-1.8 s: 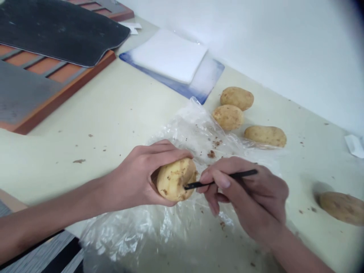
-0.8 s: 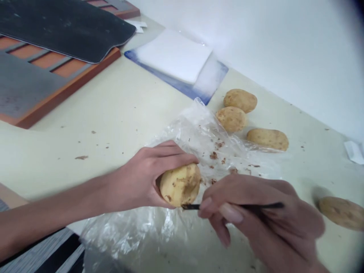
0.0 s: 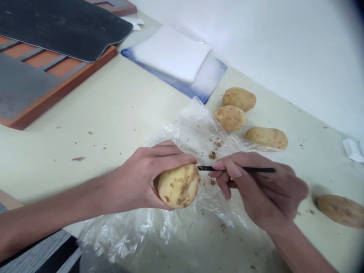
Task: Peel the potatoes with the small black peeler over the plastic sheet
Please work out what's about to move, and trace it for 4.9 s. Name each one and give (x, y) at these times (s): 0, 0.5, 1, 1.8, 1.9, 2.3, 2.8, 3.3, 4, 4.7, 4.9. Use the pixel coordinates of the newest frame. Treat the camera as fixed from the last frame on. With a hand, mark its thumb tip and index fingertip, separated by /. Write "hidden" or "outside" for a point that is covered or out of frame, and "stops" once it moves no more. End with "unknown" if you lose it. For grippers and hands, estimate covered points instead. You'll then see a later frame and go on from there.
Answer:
small black peeler: (236, 169) (242, 185) (242, 199) (233, 178) (236, 181) (228, 196) (231, 177) (222, 172) (222, 182) (231, 163) (217, 187)
right hand: (223, 178)/(214, 177) (230, 186)/(215, 186) (221, 194)/(210, 196) (228, 175)/(218, 174) (230, 180)/(221, 179) (221, 196)/(214, 196) (223, 171)/(216, 176) (217, 160)/(212, 174) (217, 169)/(212, 182) (225, 159)/(220, 168) (211, 179)/(207, 188)

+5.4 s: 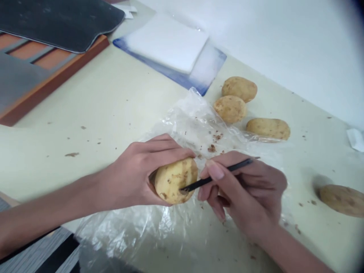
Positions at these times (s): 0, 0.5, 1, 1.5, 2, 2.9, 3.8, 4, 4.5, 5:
small black peeler: (216, 175) (230, 166) (229, 165) (237, 158) (227, 165) (215, 172) (210, 184) (216, 181) (219, 176) (218, 177)
right hand: (211, 167)/(206, 175) (215, 160)/(209, 166) (216, 158)/(211, 164) (226, 153)/(221, 162) (222, 156)/(215, 163) (210, 159)/(204, 173) (200, 181)/(195, 190) (204, 175)/(197, 185) (211, 170)/(205, 182) (208, 173)/(202, 183)

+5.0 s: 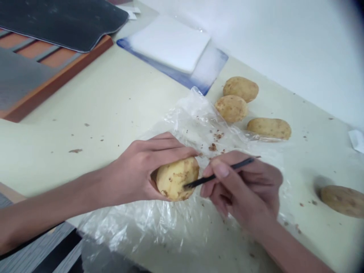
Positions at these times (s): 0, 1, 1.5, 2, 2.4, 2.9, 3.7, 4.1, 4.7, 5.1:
partly peeled yellow potato: (177, 178) (178, 177) (178, 175) (176, 175) (176, 191) hidden (355, 236) (331, 192) (319, 182) (343, 191)
small black peeler: (218, 174) (221, 207) (222, 228) (247, 191) (228, 201) (243, 219) (242, 213) stops
left hand: (190, 196)/(206, 156) (187, 190)/(203, 152) (186, 191)/(199, 149) (185, 194)/(199, 151) (196, 224)/(223, 156) unknown

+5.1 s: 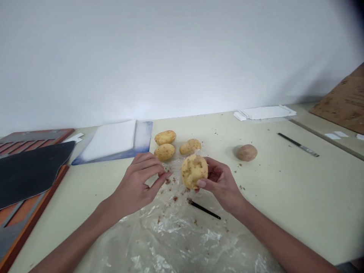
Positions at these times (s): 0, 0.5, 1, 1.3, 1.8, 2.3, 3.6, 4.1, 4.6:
partly peeled yellow potato: (195, 171) (190, 179) (189, 184) (193, 177) (187, 186) (186, 189) (195, 176) (190, 184) (188, 191)
left hand: (168, 176)/(165, 181) (180, 189)/(178, 171) (179, 185)/(182, 186) (167, 175)/(159, 186) (187, 186)/(185, 174) (182, 176)/(180, 174) (160, 186)/(164, 189) (184, 196)/(185, 188) (182, 194)/(185, 193)
right hand: (193, 187)/(192, 167) (185, 207)/(190, 165) (182, 210)/(187, 172) (185, 197)/(194, 165) (184, 197)/(191, 171) (187, 198)/(189, 175) (192, 184)/(202, 163) (186, 195)/(194, 170) (183, 202)/(190, 178)

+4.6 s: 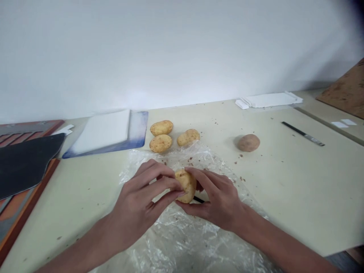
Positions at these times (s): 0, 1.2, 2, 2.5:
partly peeled yellow potato: (185, 186) (194, 173) (122, 220) (107, 260)
left hand: (178, 189)/(181, 188) (190, 212)/(180, 153) (125, 262)/(131, 186) outside/(113, 223)
right hand: (180, 197)/(187, 171) (199, 190)/(189, 162) (208, 198)/(209, 198) (211, 197)/(207, 202)

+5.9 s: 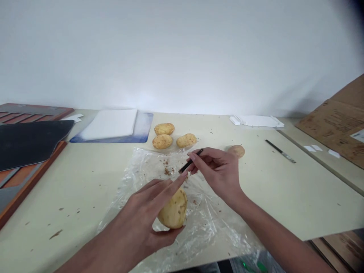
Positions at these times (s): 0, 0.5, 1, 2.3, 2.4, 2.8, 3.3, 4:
partly peeled yellow potato: (173, 209) (178, 203) (179, 193) (136, 228) (132, 231) (126, 228) (128, 231) (130, 233)
small black peeler: (191, 161) (199, 155) (202, 153) (180, 175) (176, 180) (150, 193) (140, 201) (150, 191)
left hand: (179, 218)/(190, 173) (183, 213)/(183, 164) (184, 205)/(181, 160) (135, 257)/(142, 189) (131, 260)/(144, 201) (126, 254)/(139, 203) (130, 258)/(145, 205) (133, 259)/(146, 202)
right hand: (190, 155)/(189, 164) (201, 150)/(199, 153) (202, 151)/(199, 152) (177, 175)/(178, 174) (174, 180)/(175, 180) (148, 192)/(147, 191) (138, 200)/(133, 204) (148, 196)/(138, 198)

